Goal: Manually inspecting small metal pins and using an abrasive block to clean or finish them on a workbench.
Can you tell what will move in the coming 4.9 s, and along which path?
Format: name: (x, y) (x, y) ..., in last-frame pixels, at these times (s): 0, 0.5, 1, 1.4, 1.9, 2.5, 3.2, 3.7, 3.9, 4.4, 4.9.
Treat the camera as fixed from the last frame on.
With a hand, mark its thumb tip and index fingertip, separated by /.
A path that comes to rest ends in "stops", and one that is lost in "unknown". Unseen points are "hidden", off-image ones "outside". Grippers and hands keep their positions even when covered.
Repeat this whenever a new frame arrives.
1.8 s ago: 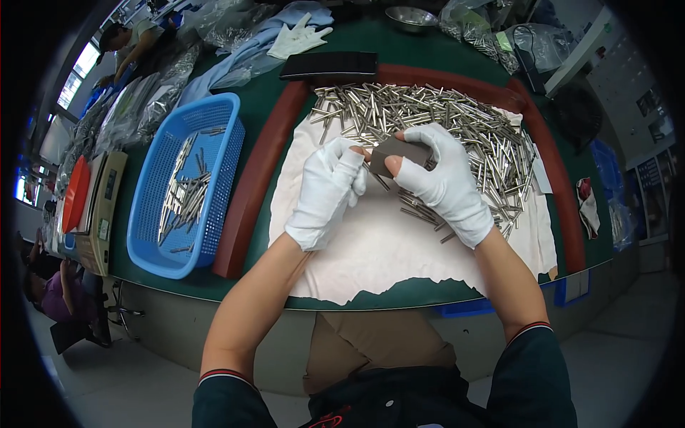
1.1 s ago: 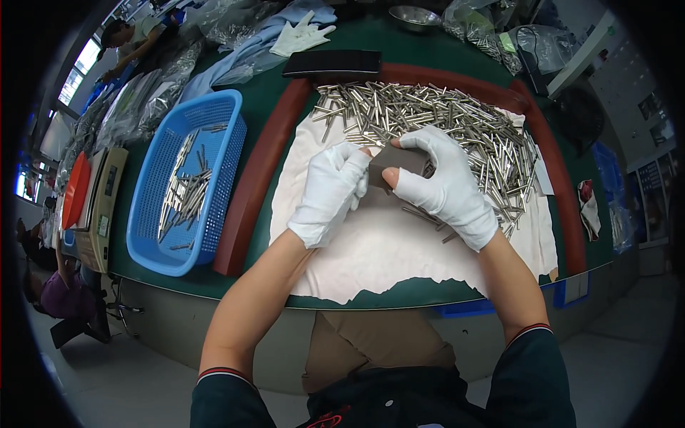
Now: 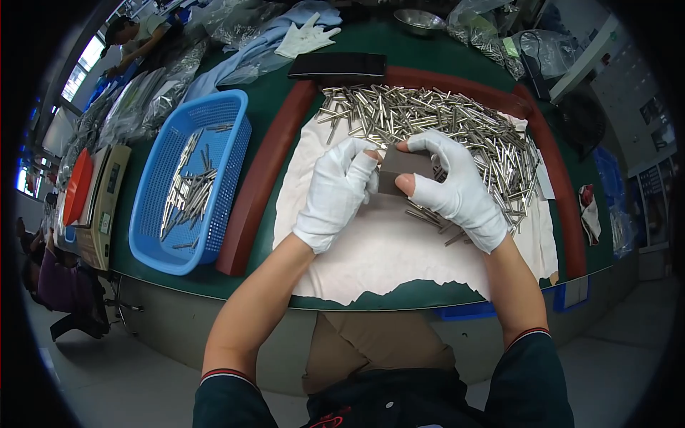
dark grey abrasive block: (405, 170) (406, 169) (409, 164) (402, 166) (393, 172) (394, 170) (392, 167) (399, 165) (400, 168) (415, 152) (423, 143)
small metal pin: hidden hidden hidden (368, 178) (369, 172) (371, 166) hidden hidden hidden hidden (389, 165)
left hand: (371, 148)/(376, 163) (375, 149)/(374, 158) (374, 151)/(371, 158) (362, 154)/(358, 160) (369, 158)/(367, 163) (356, 153)/(356, 153) (364, 154)/(364, 155) (378, 149)/(380, 151) stops
right hand: (399, 177)/(407, 148) (395, 186)/(407, 149) (397, 182)/(410, 147) (392, 186)/(406, 142) (382, 196)/(395, 149) (389, 201)/(395, 149) (388, 197)/(392, 145) (393, 193)/(401, 143) (394, 193)/(401, 143) (404, 181)/(413, 130) (416, 164)/(426, 120)

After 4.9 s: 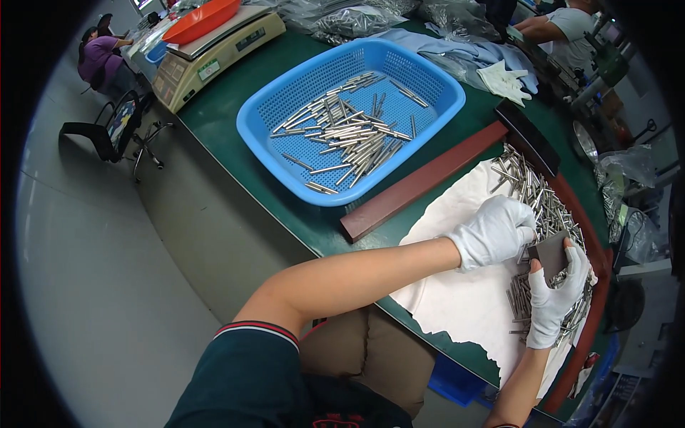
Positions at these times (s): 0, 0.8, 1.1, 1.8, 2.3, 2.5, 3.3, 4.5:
dark grey abrasive block: (550, 256) (565, 257) (565, 260) (570, 260) (583, 261) (589, 262) stops
left hand: (527, 235)/(524, 236) (475, 161)/(473, 165) (291, 82)/(332, 100) (324, 116)/(318, 124) (403, 145)/(376, 146) (475, 244)/(488, 218) (439, 289)/(458, 223) (490, 310)/(528, 223)
right hand: (534, 265)/(565, 243) (550, 263)/(581, 249) (550, 264)/(582, 250) (556, 260)/(590, 252) (569, 257)/(603, 258) (576, 257)/(607, 262) (578, 256)/(608, 260) (584, 257)/(611, 261)

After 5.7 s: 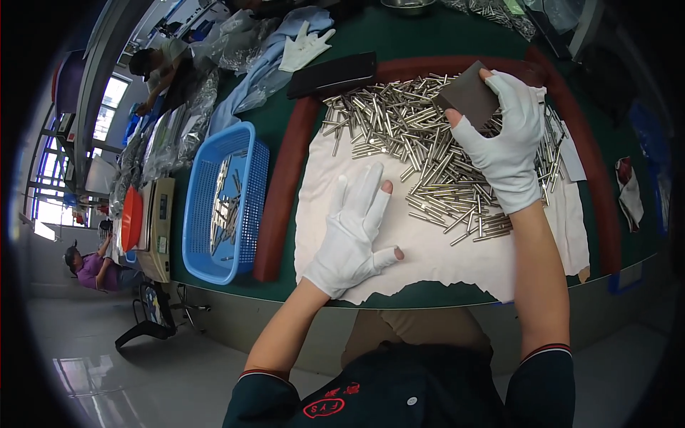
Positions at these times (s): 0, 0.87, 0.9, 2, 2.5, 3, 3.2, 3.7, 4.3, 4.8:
dark grey abrasive block: (469, 97) (359, 164) (359, 168) hidden (334, 210) stops
left hand: (403, 252)/(382, 176) (191, 225)/(234, 156) (189, 225)/(231, 155) (248, 156)/(194, 145) (265, 170)/(266, 164) (392, 178)/(384, 180) (450, 215)/(426, 219) (422, 191)/(431, 165) (331, 269)/(328, 249) (334, 302)/(324, 295)
right hand: (445, 115)/(480, 79) (359, 208)/(366, 160) (351, 218)/(357, 171) (253, 274)/(297, 231) (288, 221)/(315, 182) (274, 43)/outside (281, 6)/outside outside (383, 188)/(384, 161) (338, 240)/(353, 183)

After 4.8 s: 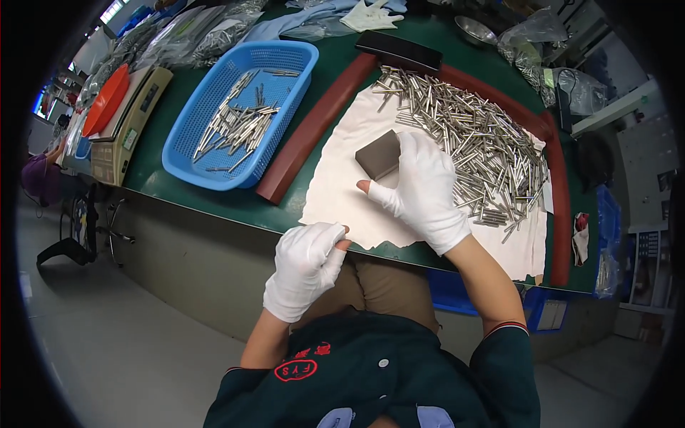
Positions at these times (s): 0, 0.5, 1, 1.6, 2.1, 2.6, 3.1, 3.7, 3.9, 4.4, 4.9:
dark grey abrasive block: (380, 155) (382, 153) (423, 145) (423, 159) (421, 162) (422, 167) (431, 190) (426, 188) (426, 190) (428, 169) (453, 173)
left hand: (343, 244)/(340, 232) (341, 242)/(339, 231) (351, 210)/(342, 189) (396, 175)/(389, 162) (397, 176)/(386, 171) (400, 183)/(388, 171) (381, 217)/(423, 199) (377, 212)/(418, 194) (385, 206)/(410, 188) (412, 192)/(392, 171) (438, 212)/(421, 179)
right hand: (363, 185)/(400, 141) (368, 176)/(401, 136) (461, 132)/(393, 135) (462, 146)/(401, 148) (458, 149)/(399, 151) (461, 152)/(400, 151) (492, 152)/(418, 161) (489, 158)/(422, 164) (488, 164)/(438, 161) (411, 213)/(468, 153) (425, 203)/(485, 152)

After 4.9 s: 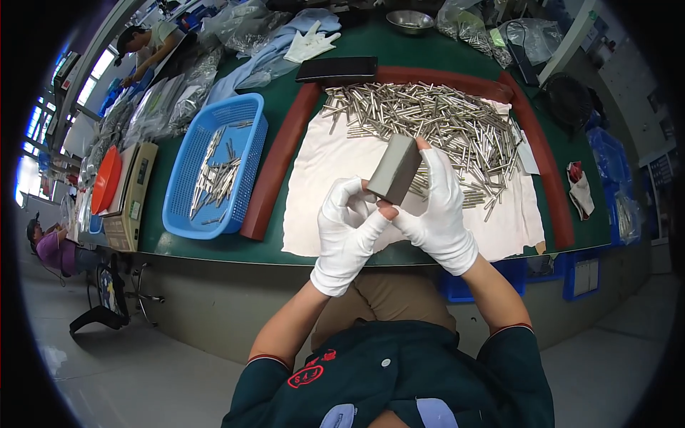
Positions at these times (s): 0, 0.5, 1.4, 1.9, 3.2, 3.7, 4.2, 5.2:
dark grey abrasive block: (394, 169) (491, 75) (443, 101) (438, 104) (400, 134) (394, 146) stops
small metal pin: hidden hidden hidden (353, 127) (363, 136) (375, 143) stops
left hand: (391, 210)/(367, 185) (336, 151)/(329, 138) (346, 152)/(344, 148) (350, 136)/(356, 126) (369, 153)/(353, 117) (370, 173)/(367, 121) (367, 173)/(372, 121) (375, 169)/(361, 121)
right hand: (381, 206)/(421, 138) (454, 85)/(503, 72) (423, 126)/(466, 87) (419, 132)/(458, 89) (391, 170)/(414, 113) (386, 181)/(403, 122) (382, 187)/(399, 126) (380, 173)/(403, 130)

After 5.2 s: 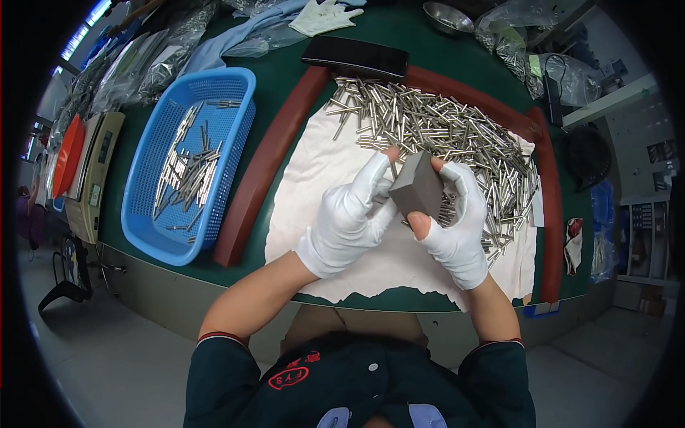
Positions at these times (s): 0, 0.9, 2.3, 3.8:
dark grey abrasive block: (416, 186) (436, 170) (420, 184) (428, 178)
right hand: (397, 217)/(431, 164) (419, 195)/(447, 154) (410, 209)/(429, 164) (411, 199)/(439, 162)

